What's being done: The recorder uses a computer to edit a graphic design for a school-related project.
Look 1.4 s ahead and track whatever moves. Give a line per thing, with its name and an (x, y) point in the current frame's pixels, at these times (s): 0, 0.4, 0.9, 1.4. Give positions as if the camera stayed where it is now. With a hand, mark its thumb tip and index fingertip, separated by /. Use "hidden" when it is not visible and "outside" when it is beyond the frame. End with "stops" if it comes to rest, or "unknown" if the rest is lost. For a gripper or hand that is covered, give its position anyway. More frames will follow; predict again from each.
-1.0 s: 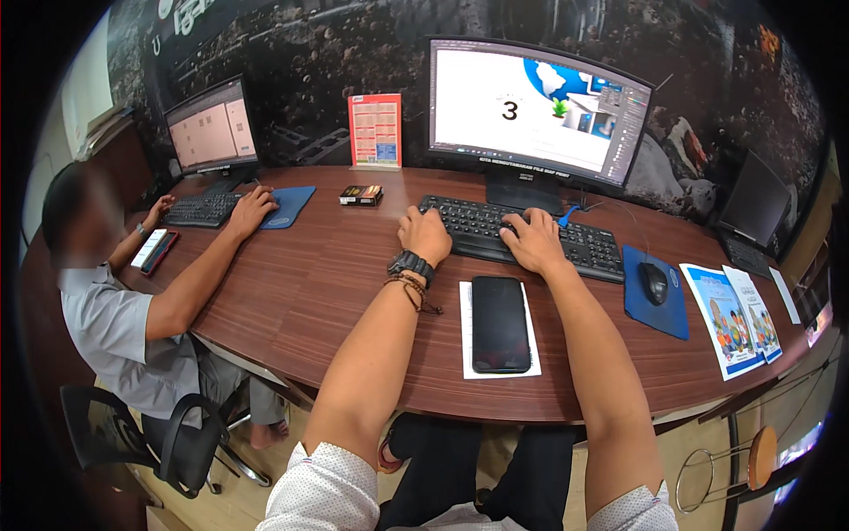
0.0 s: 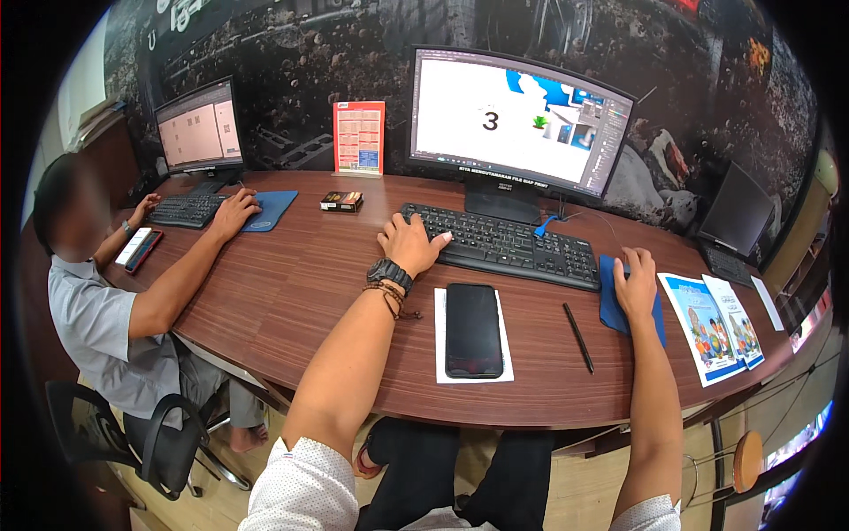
right hand: (617, 263)/(622, 250) (619, 278)/(625, 266) stops

